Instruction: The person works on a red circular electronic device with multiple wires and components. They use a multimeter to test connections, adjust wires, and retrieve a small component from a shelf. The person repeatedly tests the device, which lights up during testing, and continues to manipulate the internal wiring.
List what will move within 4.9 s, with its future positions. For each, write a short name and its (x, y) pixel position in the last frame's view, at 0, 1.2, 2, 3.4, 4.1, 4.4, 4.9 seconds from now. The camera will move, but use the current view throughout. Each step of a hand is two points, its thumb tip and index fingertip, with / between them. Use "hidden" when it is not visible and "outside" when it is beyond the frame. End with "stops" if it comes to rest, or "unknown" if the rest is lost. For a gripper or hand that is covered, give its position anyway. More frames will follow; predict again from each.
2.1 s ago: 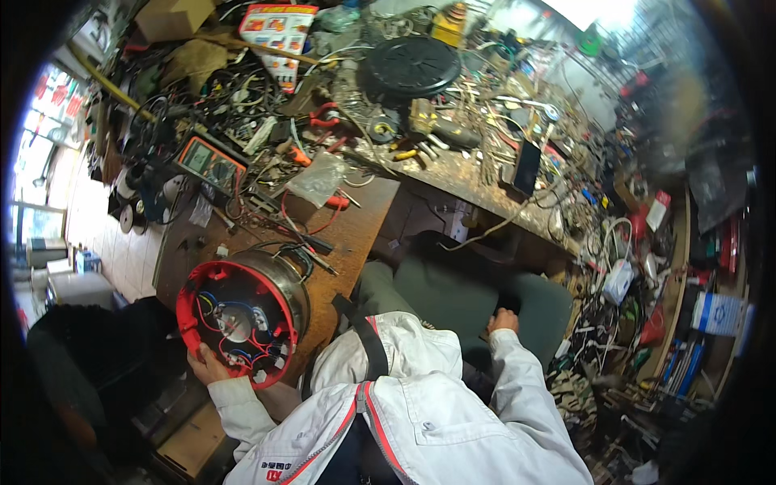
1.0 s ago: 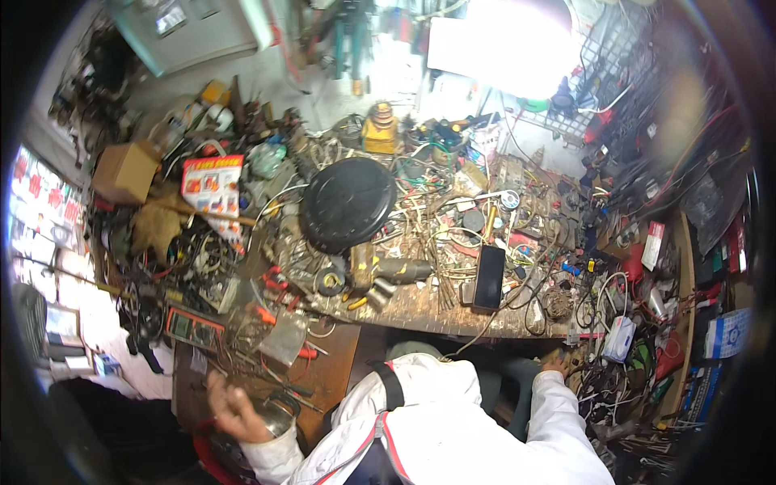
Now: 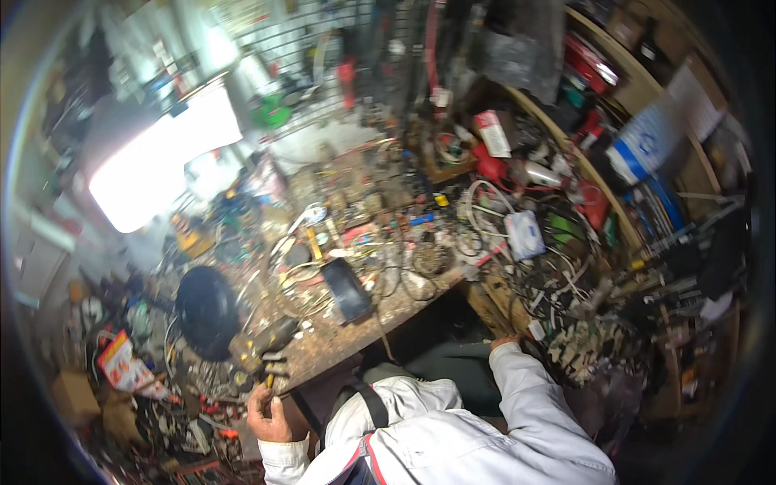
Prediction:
flat blue cardboard box: (664, 204) (664, 204) (664, 204) (677, 191) (670, 192) stops
flat black box with white lettering: (643, 213) (643, 213) (643, 213) (658, 208) (649, 210) stops
left hand: (275, 400)/(267, 390) (402, 353)/(396, 344) (399, 315)/(391, 308) (479, 300)/(472, 294) (478, 299)/(469, 293) (476, 300)/(467, 293) (493, 292)/(486, 284)
right hand: (497, 347)/(499, 342) (512, 345)/(520, 335) (646, 229)/(654, 223) (654, 234)/(660, 221) (650, 231)/(655, 227) (652, 230)/(664, 220) (647, 231)/(661, 221)

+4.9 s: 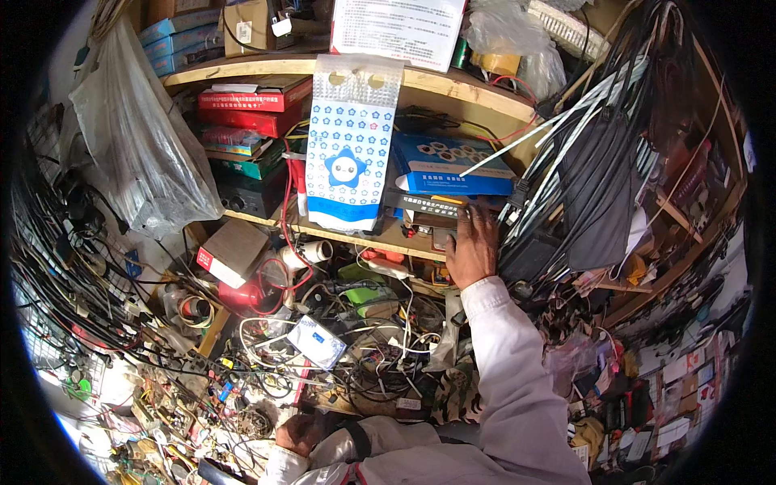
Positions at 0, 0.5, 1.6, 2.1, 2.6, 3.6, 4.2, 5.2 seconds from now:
small white switch: hidden hidden hidden (282, 414) outside hidden outside hidden
flat blue cardboard box: (453, 166) (457, 159) (436, 195) (436, 195) hidden hidden hidden hidden
left hand: (318, 428)/(311, 418) (364, 364)/(360, 350) (365, 394)/(361, 381) (314, 455)/(308, 444) unknown
right hand: (454, 237)/(466, 209) (471, 211)/(480, 186) (471, 168)/(474, 154) (293, 418)/(275, 403) outside unknown

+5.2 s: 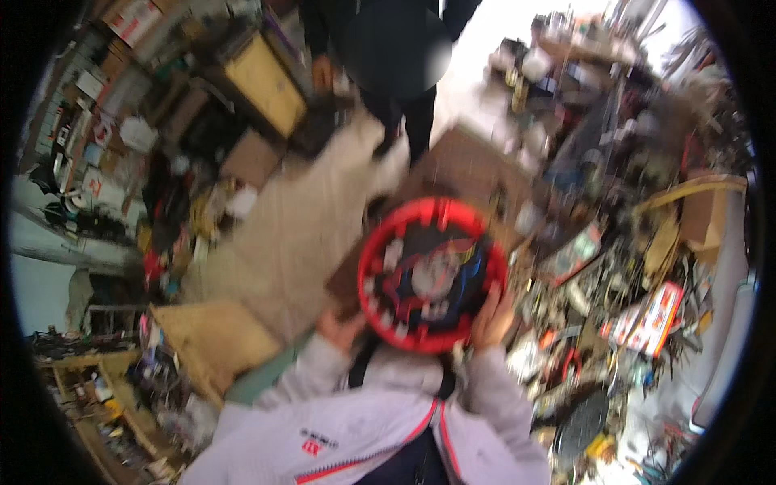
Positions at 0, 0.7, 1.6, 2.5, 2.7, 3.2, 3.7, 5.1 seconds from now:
left hand: (369, 316)/(363, 298) (369, 290)/(362, 274) (372, 290)/(362, 266) (369, 304)/(364, 273) (369, 305)/(365, 275) (367, 307)/(363, 275) stops
right hand: (496, 287)/(493, 283) (491, 305)/(482, 303) (485, 315)/(494, 311) (393, 287)/(402, 287) (395, 292)/(406, 288) (393, 293)/(403, 294) (391, 294)/(395, 289) (385, 293)/(387, 288)

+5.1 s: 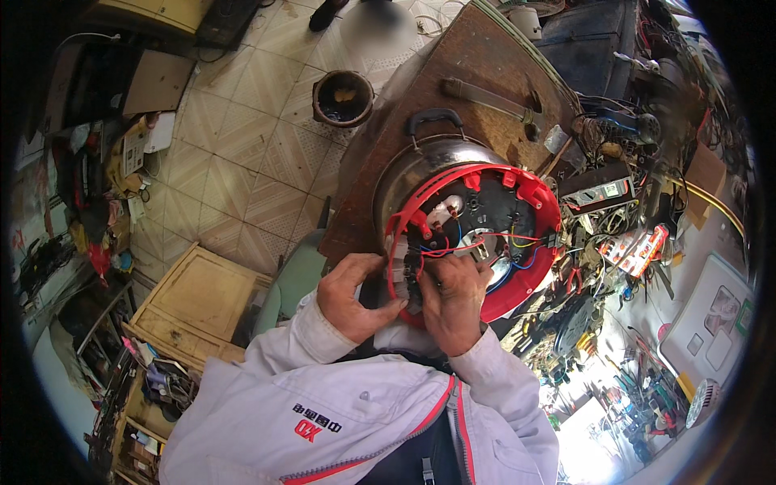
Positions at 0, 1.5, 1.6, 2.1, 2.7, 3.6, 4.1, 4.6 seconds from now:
red-handled needle-nose pliers: (575, 280) (575, 280) (575, 280) (575, 280) (575, 280) (572, 264) (585, 281) (533, 327)
left hand: (398, 300)/(384, 261) (401, 280)/(378, 233) (403, 282)/(382, 234) (450, 282)/(456, 269) (465, 293)/(470, 283) (483, 298)/(497, 290) (497, 302)/(504, 297) (505, 304)/(513, 298)
right hand: (424, 275)/(423, 268) (463, 273)/(470, 262) (461, 277)/(464, 264) (451, 285)/(457, 272) (466, 289)/(467, 286) (558, 262)/(565, 260) (580, 283)/(585, 282) (515, 319)/(532, 310)

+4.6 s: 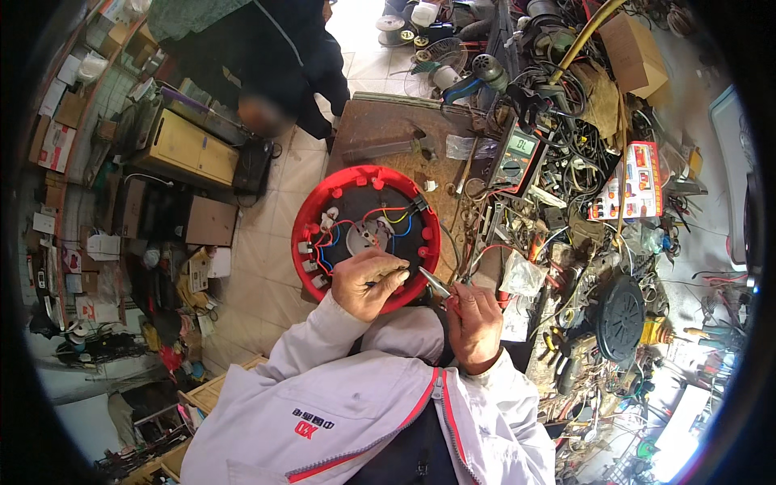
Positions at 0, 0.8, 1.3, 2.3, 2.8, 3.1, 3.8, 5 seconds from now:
red-handled needle-nose pliers: (444, 291) (437, 289) (437, 287) (536, 273) (545, 292) stops
left hand: (399, 274)/(402, 266) (400, 277)/(406, 265) (403, 278)/(408, 266) (363, 273)/(364, 265) (330, 283)/(327, 274) (331, 286)/(326, 274) (323, 285)/(313, 261) (319, 292)/(310, 275)
right hand: (450, 303)/(458, 284) (449, 298)/(458, 275) (453, 300)/(459, 274) (528, 286)/(526, 281) (397, 283)/(390, 260) (344, 290)/(332, 273) (348, 268)/(346, 263) (343, 280)/(336, 268)

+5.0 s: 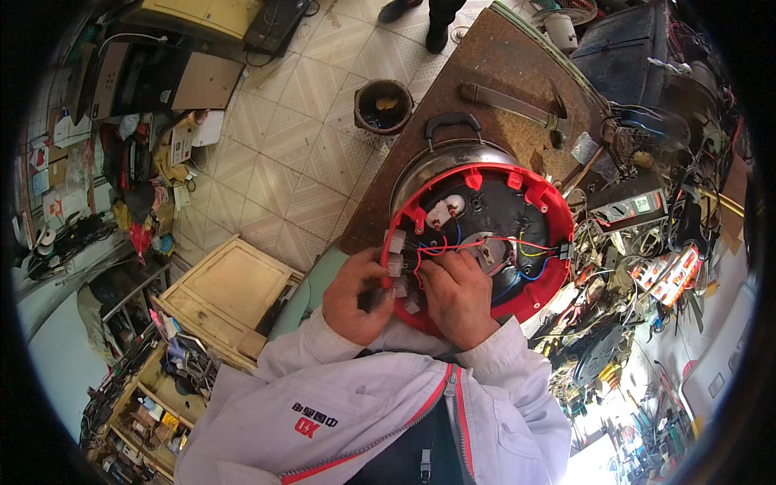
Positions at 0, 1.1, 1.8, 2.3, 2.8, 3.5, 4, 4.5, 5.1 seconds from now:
steel electric pot with red circular base: (477, 240) (482, 243) (492, 240) (491, 242) (490, 245) (461, 224) (442, 211) (439, 236) (457, 250)
small white switch: (399, 287) (406, 289) hidden hidden (443, 352) stops
left hand: (395, 294)/(385, 264) (406, 292)/(388, 251) (407, 271)/(415, 257) (432, 256)/(439, 245) (420, 253)/(431, 249) (402, 245)/(408, 241) (393, 253)/(397, 248) (401, 293)/(405, 287) (417, 295)/(418, 287)
right hand: (426, 278)/(423, 264) (433, 281)/(438, 262) (433, 267)/(436, 257) (442, 269)/(448, 260) (481, 330)/(487, 328) (483, 279)/(492, 268) (471, 263)/(479, 257) (510, 249)/(515, 248) (567, 301)/(578, 297)

